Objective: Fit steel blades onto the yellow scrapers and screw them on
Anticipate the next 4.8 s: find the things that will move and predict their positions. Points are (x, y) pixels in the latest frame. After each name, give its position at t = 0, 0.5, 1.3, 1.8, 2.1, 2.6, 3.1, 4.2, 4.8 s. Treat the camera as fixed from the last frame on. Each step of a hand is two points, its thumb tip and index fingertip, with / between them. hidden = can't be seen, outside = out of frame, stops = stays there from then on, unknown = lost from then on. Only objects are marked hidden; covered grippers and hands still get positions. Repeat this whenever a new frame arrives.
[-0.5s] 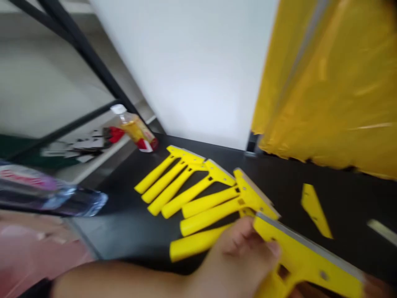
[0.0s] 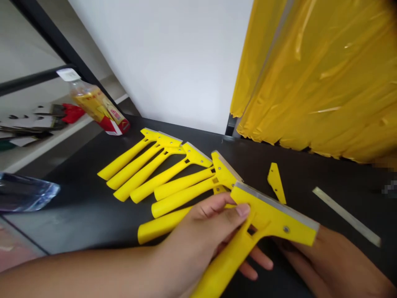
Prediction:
yellow scraper with blade: (243, 242) (263, 290) outside outside outside (256, 295) outside (256, 283) (254, 286)
small screwdriver: hidden hidden outside outside outside outside outside outside (327, 252)
left hand: (249, 205)/(261, 215) (285, 253)/(283, 245) outside/(289, 271) (299, 282)/(278, 260) (295, 276)/(279, 262) (291, 266)/(280, 252) (296, 273)/(281, 253) (282, 251)/(278, 255) (269, 241)/(269, 247)
right hand: (287, 244)/(261, 226) (285, 239)/(281, 234) (315, 254)/(281, 258) (305, 251)/(270, 243) (300, 249)/(274, 247) (290, 247)/(261, 231) (291, 255)/(262, 242) (287, 243)/(286, 255) (313, 209)/(295, 224)

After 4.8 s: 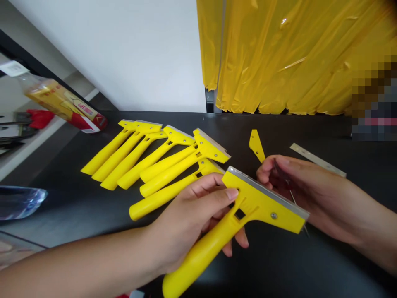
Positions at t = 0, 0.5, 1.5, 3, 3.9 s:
yellow scraper with blade: (228, 227) (218, 189) (221, 193) (230, 219) (230, 220)
small screwdriver: (289, 189) (321, 164) (275, 180) (288, 165) (287, 166)
small screw: hidden hidden (236, 202) (240, 185) (239, 186)
left hand: (240, 190)/(241, 196) (215, 161)/(220, 166) (227, 168)/(227, 169) (240, 180)/(240, 194) (240, 182)/(238, 193)
right hand: (277, 157)/(265, 174) (349, 123)/(311, 155) (268, 171)/(269, 182) (299, 149)/(293, 165) (299, 149)/(293, 165)

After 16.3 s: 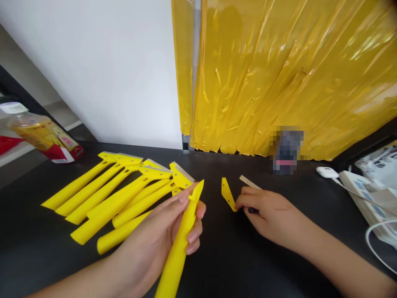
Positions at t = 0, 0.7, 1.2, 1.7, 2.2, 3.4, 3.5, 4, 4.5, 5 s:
yellow scraper handle: (183, 236) (199, 225) (209, 233) (203, 250) (200, 259) (196, 259) (195, 261) (202, 273) (203, 277) (198, 271)
small screwdriver: (252, 210) (264, 186) (250, 194) (242, 225) (243, 228) (252, 204) (249, 211) (240, 221) (238, 226) (243, 217)
steel blade: (250, 183) (251, 184) (243, 207) (227, 234) (227, 234) (218, 219) (220, 221) (227, 237) (228, 226) (220, 215)
yellow clamp plate: (228, 195) (244, 224) (244, 224) hidden hidden (240, 210) (236, 219) (223, 231) (224, 235) (216, 223)
left hand: (190, 195)/(198, 206) (210, 217)/(216, 226) (220, 222)/(218, 243) (224, 233)/(218, 260) (225, 236)/(219, 265) (212, 225)/(218, 235) (215, 227)/(221, 237) (224, 234)/(226, 244) (226, 234)/(227, 245) (216, 220)/(220, 238)
right hand: (250, 210)/(234, 212) (255, 188)/(258, 188) (239, 201)/(233, 187) (221, 231)/(237, 238) (221, 232)/(235, 241) (235, 208)/(236, 214) (233, 218)/(232, 214) (220, 237)/(234, 233) (219, 241)/(232, 240) (226, 222)/(229, 230)

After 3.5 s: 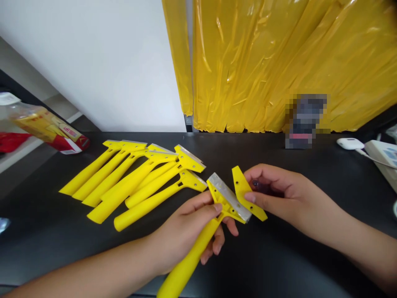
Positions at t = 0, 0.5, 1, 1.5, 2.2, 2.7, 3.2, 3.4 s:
yellow scraper handle: (205, 237) (209, 243) (209, 246) (202, 236) (189, 213) (187, 212) (189, 217) (190, 220)
small screwdriver: (261, 186) (251, 197) (249, 201) (254, 192) (265, 190) (234, 216) (235, 212) (237, 209)
steel blade: (230, 198) (238, 212) (239, 202) (230, 192) (206, 165) (202, 162) (205, 166) (207, 167)
yellow clamp plate: (247, 195) (233, 206) (234, 210) (225, 199) (204, 173) (200, 170) (202, 174) (204, 175)
left hand: (225, 203)/(231, 212) (235, 209)/(237, 219) (237, 210)/(237, 219) (225, 196)/(230, 213) (208, 175)/(207, 191) (203, 170)/(204, 188) (208, 179)/(209, 195) (208, 179)/(213, 199)
right hand: (243, 194)/(242, 191) (230, 212)/(245, 209) (230, 216)/(243, 215) (236, 198)/(239, 206) (242, 189)/(239, 198) (235, 213)/(207, 201) (232, 209)/(216, 205) (230, 206)/(218, 202)

